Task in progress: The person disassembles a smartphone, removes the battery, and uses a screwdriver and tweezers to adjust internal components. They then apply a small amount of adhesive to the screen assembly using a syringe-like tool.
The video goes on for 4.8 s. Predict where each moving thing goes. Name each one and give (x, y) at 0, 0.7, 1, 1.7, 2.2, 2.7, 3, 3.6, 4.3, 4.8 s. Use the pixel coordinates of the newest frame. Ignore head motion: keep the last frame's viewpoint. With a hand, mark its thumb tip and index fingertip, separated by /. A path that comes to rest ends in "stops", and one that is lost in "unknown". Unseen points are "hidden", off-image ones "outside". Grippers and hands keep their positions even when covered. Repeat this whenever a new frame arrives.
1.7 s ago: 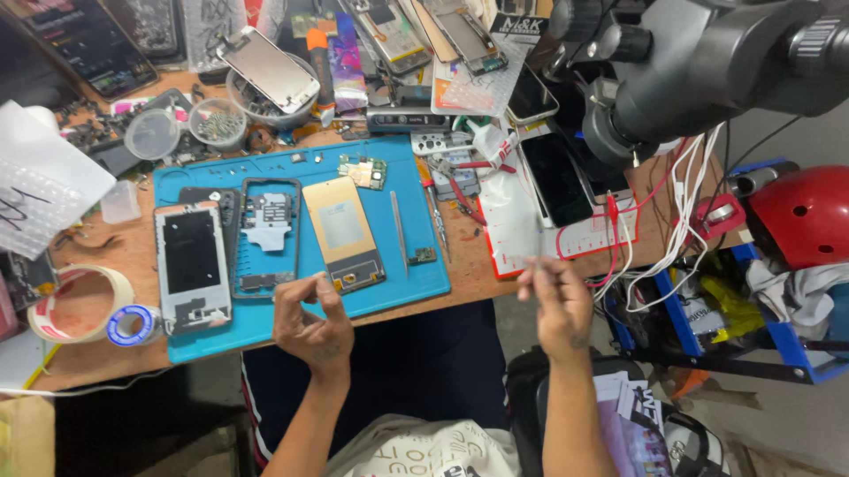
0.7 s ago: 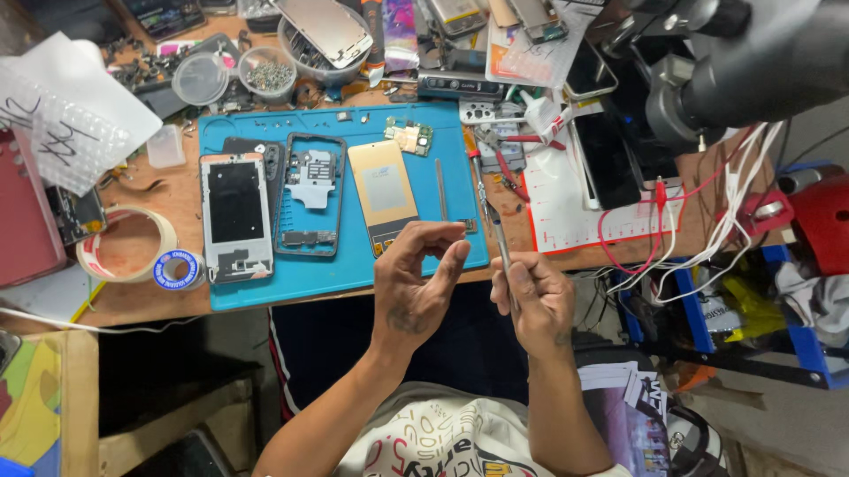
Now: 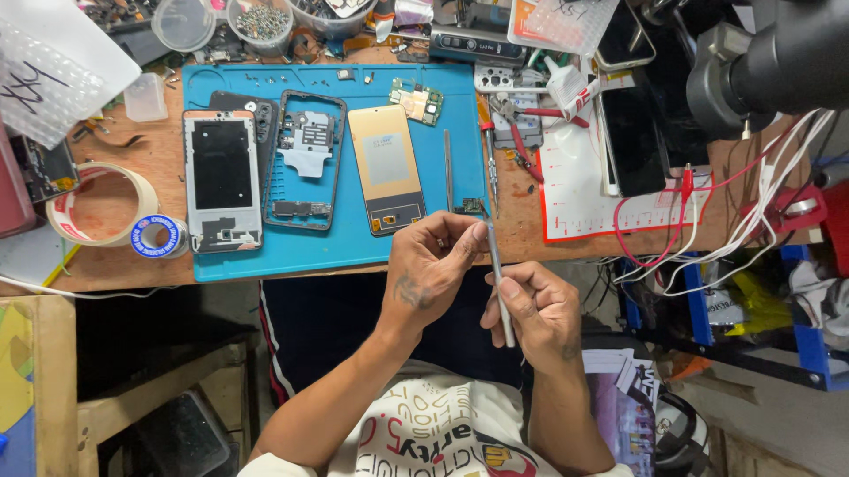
silver craft knife handle: (500, 285) (500, 284) (562, 282) (568, 293) (576, 296) (591, 280) (596, 275) (589, 271) stops
dark pointed knife blade: (487, 212) (492, 217) (558, 236) (558, 252) (563, 255) (569, 244) (573, 238) (580, 225) stops
left hand: (482, 227)/(486, 232) (479, 232)/(481, 238) (519, 284)/(518, 272) (522, 274)/(514, 248) (526, 269)/(522, 242) (553, 231)/(532, 194) (556, 225)/(566, 222) (569, 222)/(575, 234) (572, 224)/(574, 242) (578, 219)/(575, 237)
right hand: (508, 282)/(493, 281) (506, 284)/(500, 280) (556, 288)/(567, 265) (564, 303)/(570, 279) (571, 311)/(580, 280) (578, 285)/(595, 256) (582, 278)/(599, 252) (584, 275)/(593, 251) (583, 276)/(587, 254) (587, 276)/(595, 251)

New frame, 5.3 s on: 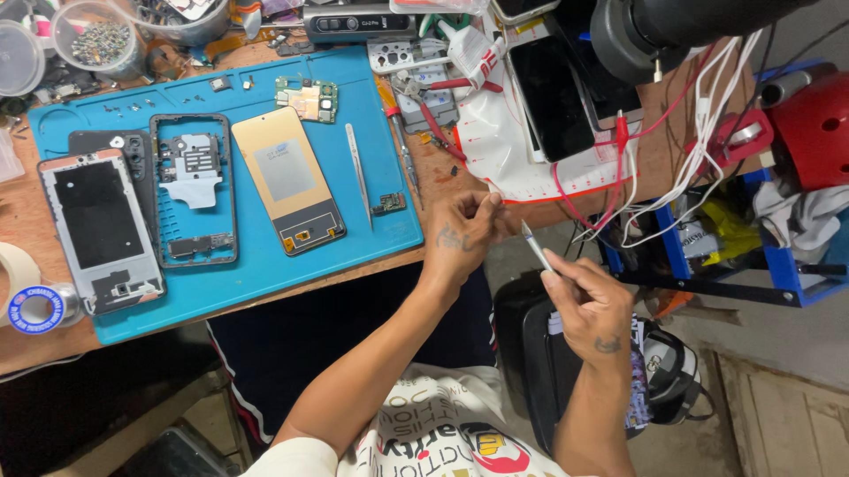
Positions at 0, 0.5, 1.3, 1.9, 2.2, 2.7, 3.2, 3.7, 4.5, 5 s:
silver craft knife handle: (544, 261) (538, 266) (558, 274) (400, 293) (252, 397) (291, 431) (281, 458) (299, 435) (374, 298) (367, 279)
dark pointed knife blade: (524, 227) (526, 223) (560, 231) (390, 259) (204, 376) (223, 416) (210, 452) (224, 424) (332, 240) (353, 229)
left hand: (498, 192)/(504, 211) (535, 271)/(540, 261) (574, 281)/(569, 276) (395, 305)/(394, 299) (248, 425)/(237, 409) (233, 453)/(236, 436) outside/(217, 468) outside/(217, 449) (348, 275)/(365, 274) (344, 243)/(370, 231)
right hand: (544, 275)/(547, 249) (543, 271)/(549, 265) (549, 306)/(559, 287) (402, 311)/(390, 301) (290, 391)/(273, 380) (309, 426)/(302, 406) (303, 452)/(301, 433) (323, 420)/(323, 409) (385, 313)/(391, 317) (380, 291)/(368, 286)

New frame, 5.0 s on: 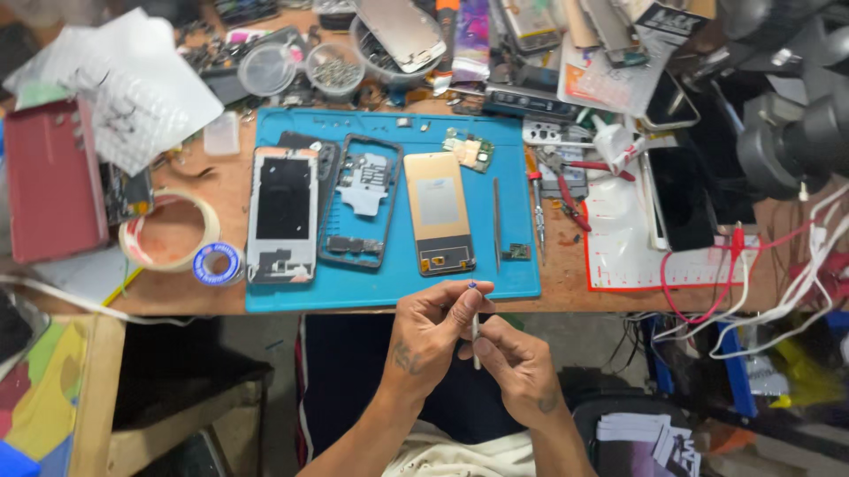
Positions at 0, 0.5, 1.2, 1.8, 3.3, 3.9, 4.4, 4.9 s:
silver craft knife handle: (475, 329) (530, 310) (521, 310) (494, 316) (492, 353) (496, 344) (504, 339) (504, 334)
dark pointed knife blade: (474, 284) (530, 270) (522, 253) (494, 263) (563, 267) (581, 248) (590, 245) (574, 259)
left hand: (475, 294)/(490, 289) (541, 286)/(545, 278) (535, 275)/(534, 268) (513, 280)/(500, 289) (518, 314)/(507, 321) (518, 302)/(508, 311) (525, 300)/(513, 304) (522, 294)/(513, 299)
right hand: (479, 343)/(465, 335) (514, 328)/(527, 332) (507, 325)/(518, 328) (480, 338)/(498, 339) (578, 248)/(574, 263) (605, 249)/(600, 255) (581, 270)/(585, 247) (568, 287)/(564, 262)

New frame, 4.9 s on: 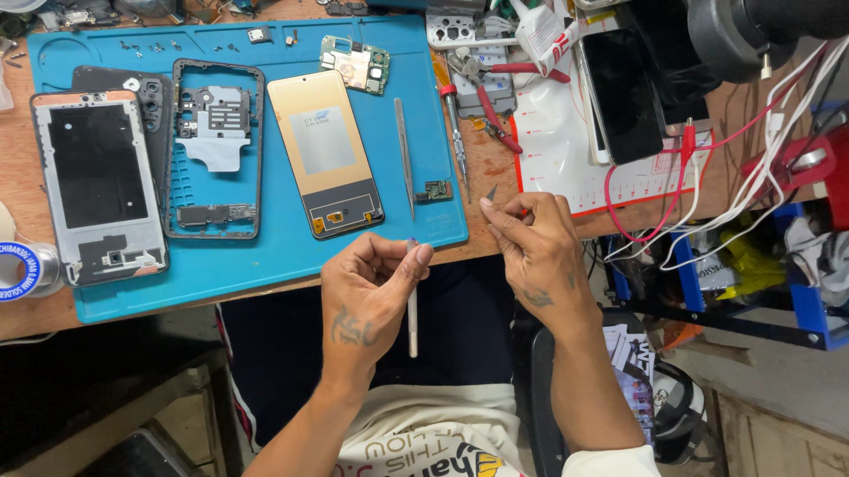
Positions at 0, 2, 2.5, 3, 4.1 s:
silver craft knife handle: (413, 299) (395, 302) (395, 301) (395, 300) (401, 282)
dark pointed knife blade: (492, 193) (468, 214) stops
small clear plastic blade box: hidden hidden hidden outside (629, 103)

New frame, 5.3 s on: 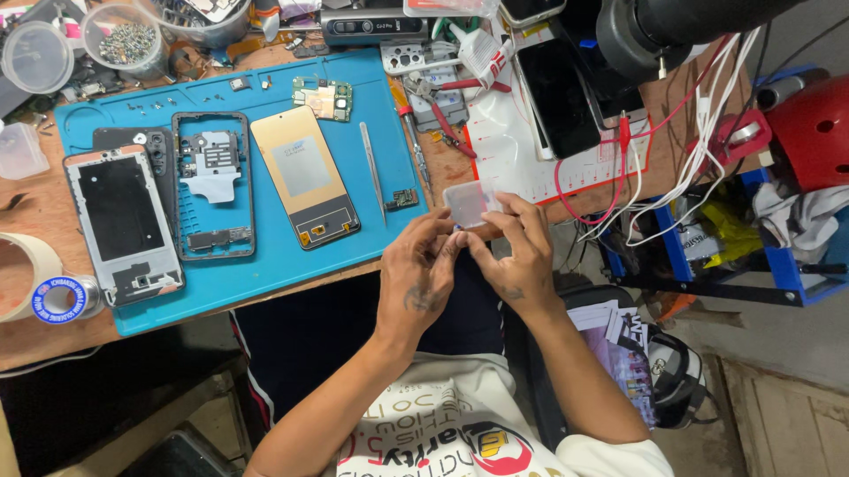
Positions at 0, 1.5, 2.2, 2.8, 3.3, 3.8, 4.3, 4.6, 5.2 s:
small clear plastic blade box: (472, 204) (456, 209) (468, 216) (465, 205) (467, 212) (470, 212) (468, 211) (470, 203) (470, 192)
left hand: (462, 232)/(456, 223) (458, 236)/(451, 211) (455, 249)/(447, 228) (455, 250)/(446, 236) (462, 251)/(451, 245) (458, 255)/(448, 229) (454, 252)/(445, 228) stops
right hand: (470, 234)/(488, 211) (465, 233)/(460, 188) (493, 201)/(486, 187) (469, 201)/(471, 171) (486, 220)/(483, 208) (467, 217)/(474, 209) (481, 216)/(482, 207) (479, 214)/(481, 205) (484, 215)/(485, 194)

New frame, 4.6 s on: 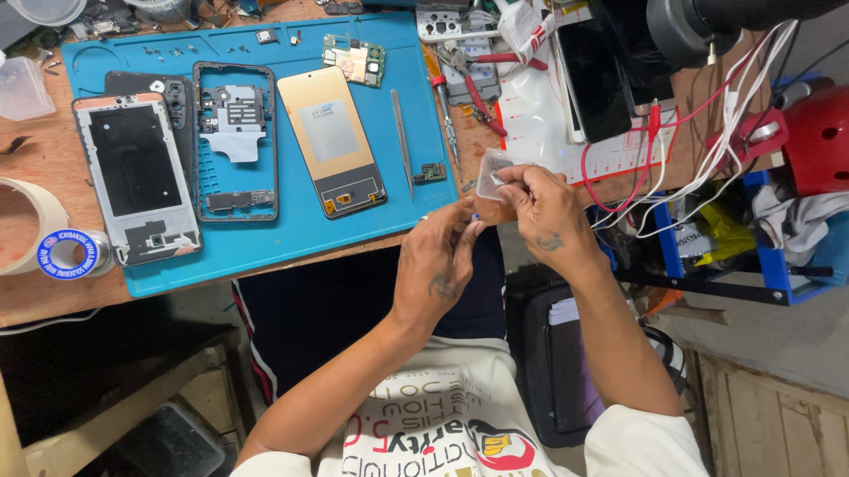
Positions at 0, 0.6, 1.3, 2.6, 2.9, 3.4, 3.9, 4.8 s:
silver craft knife handle: (463, 232) (461, 229) (460, 225) (438, 254) (434, 259) (437, 255) (433, 253) (438, 259)
shiny replacement knife blade: (497, 179) (511, 185) (522, 168) (468, 230) (466, 241) (461, 244) (454, 243) (457, 254)
left hand: (481, 225)/(470, 200) (478, 221)/(467, 200) (476, 219)/(469, 201) (466, 252)/(462, 231) (460, 257)/(465, 236) (449, 256)/(457, 238) (444, 254)/(450, 234) (447, 256)/(452, 242)
right hand: (505, 189)/(506, 179) (511, 190)/(513, 168) (526, 175)/(530, 171) (475, 226)/(473, 223) (477, 239)/(475, 233) (466, 245)/(467, 237) (459, 247)/(460, 238) (463, 257)/(468, 249)

